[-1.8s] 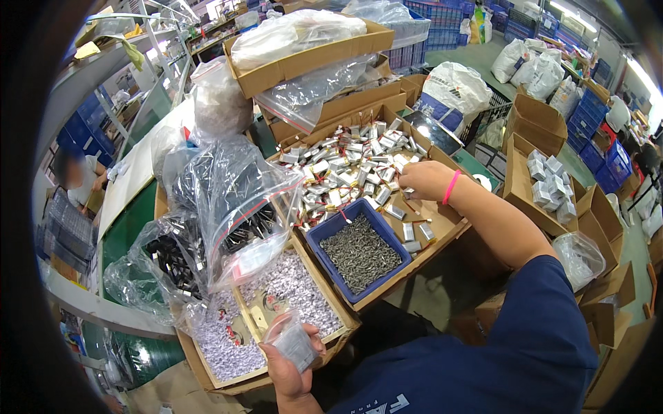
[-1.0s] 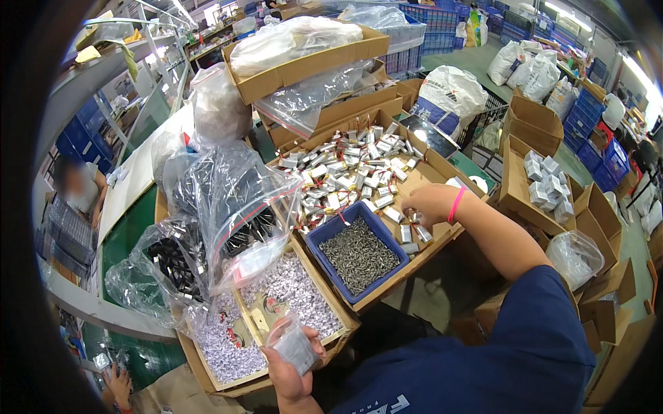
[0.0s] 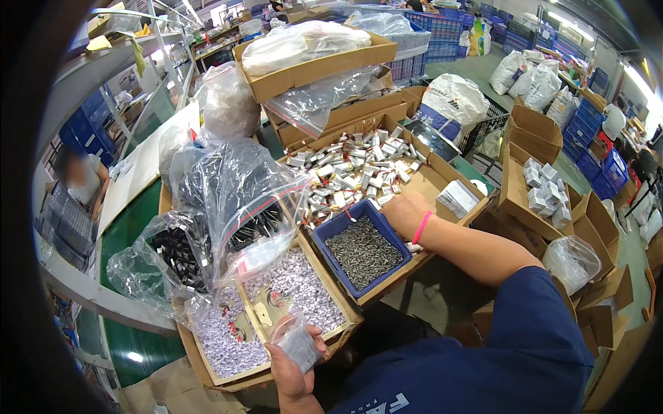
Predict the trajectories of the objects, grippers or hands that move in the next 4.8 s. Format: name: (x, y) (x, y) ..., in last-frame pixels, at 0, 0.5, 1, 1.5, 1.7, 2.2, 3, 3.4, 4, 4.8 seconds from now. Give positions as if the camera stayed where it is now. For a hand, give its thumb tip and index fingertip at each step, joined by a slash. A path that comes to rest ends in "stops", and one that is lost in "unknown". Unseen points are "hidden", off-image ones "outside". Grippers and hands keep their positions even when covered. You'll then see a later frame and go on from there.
small clear zip bag of parts: (296, 345) (299, 344) (306, 335) (305, 345) (312, 344) (300, 349) (279, 339) (281, 339) (285, 338) (269, 340)
pair of silver batteries with wires: hidden hidden (323, 274) (290, 329) (295, 338) (288, 338) (276, 337) (289, 335) (280, 336) (271, 338)
left hand: (262, 343)/(292, 317) (264, 342)/(294, 314) (264, 343)/(306, 304) (267, 344)/(304, 311) (277, 339)/(308, 311) (283, 348)/(303, 315) (300, 331)/(296, 312) (310, 335)/(297, 303) (299, 348)/(292, 318) (277, 348)/(282, 331)
right hand: (394, 215)/(396, 218) (400, 184)/(398, 184) (332, 249)/(318, 248) (295, 309)/(281, 312) (301, 315)/(288, 316) (281, 322)/(265, 306) (309, 340)/(278, 335) (296, 333)/(269, 334) (266, 337)/(254, 337) (182, 247)/(182, 244)

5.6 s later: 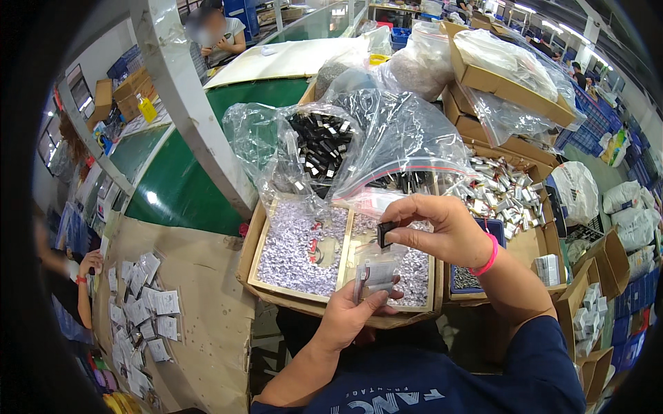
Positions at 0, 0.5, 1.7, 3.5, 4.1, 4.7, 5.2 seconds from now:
small clear zip bag of parts: (377, 277) (391, 285) (379, 280) (267, 295) (273, 292) (288, 286) (298, 288)
black USB charger: (386, 234) (399, 274) (382, 280) hidden hidden hidden hidden
small black screwdriver: hidden hidden (411, 209) (254, 297) (260, 296) (274, 290) (283, 293)
left hand: (384, 291)/(389, 276) (398, 292)/(404, 277) (385, 286)/(393, 271) (279, 297)/(276, 278) (285, 294)/(283, 275) (301, 292)/(300, 272) (310, 293)/(309, 273)
right hand: (392, 241)/(384, 219) (415, 265)/(407, 256) (423, 198)/(415, 189) (323, 241)/(326, 234) (324, 250)/(319, 247) (391, 268)/(382, 260) (373, 253)/(371, 247)

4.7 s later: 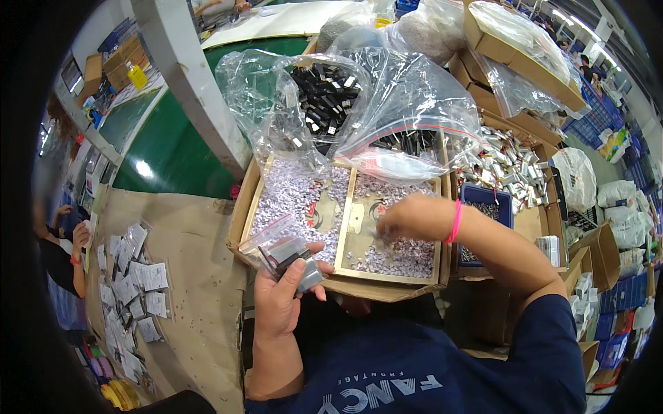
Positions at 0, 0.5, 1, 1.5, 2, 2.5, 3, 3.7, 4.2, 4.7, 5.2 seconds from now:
small clear zip bag of parts: (284, 254) (295, 256) (333, 256) (377, 257) (385, 255) (398, 267) (397, 281) (393, 312) (394, 308) (387, 309) (391, 321)
left hand: (299, 261)/(297, 238) (308, 262)/(307, 239) (349, 263)/(350, 244) (393, 264)/(392, 249) (399, 255)/(398, 245) (413, 270)/(412, 259) (413, 297)/(416, 280) (407, 324)/(410, 303) (407, 317)/(407, 295) (404, 321)/(406, 295) (398, 331)/(399, 303)
right hand: (394, 236)/(384, 226) (375, 219)/(373, 211) (371, 219)/(368, 207) (395, 241)/(390, 227) (401, 240)/(398, 228) (425, 252)/(419, 245) (472, 240)/(472, 232) (485, 233)/(484, 228) (425, 308)/(419, 301) (426, 301)/(424, 285) (413, 314)/(410, 306)

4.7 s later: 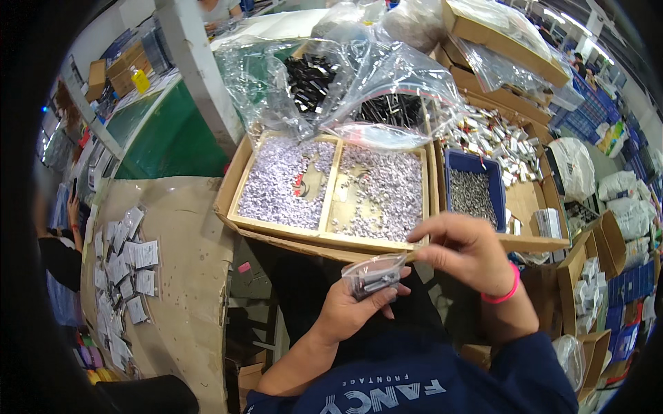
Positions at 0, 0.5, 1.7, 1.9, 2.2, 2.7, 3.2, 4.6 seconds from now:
small clear zip bag of parts: (374, 277) (375, 282) (351, 276) (342, 262) (130, 247) hidden hidden hidden
small empty clear zip bag: hidden hidden hidden hidden hidden hidden (359, 140) (357, 260)
left hand: (393, 290)/(395, 263) (384, 295)/(384, 263) (331, 271)/(330, 262) (311, 267)/(312, 258) (125, 265)/(120, 253) (306, 250)/(309, 243) (335, 252)/(341, 247) (355, 257)/(349, 242)
right hand: (412, 256)/(408, 239) (399, 273)/(395, 264) (380, 266)/(384, 262) (371, 255)/(377, 250) (379, 267)/(377, 259) (392, 159)/(390, 157) (375, 149)/(379, 144) (378, 257)/(373, 248)

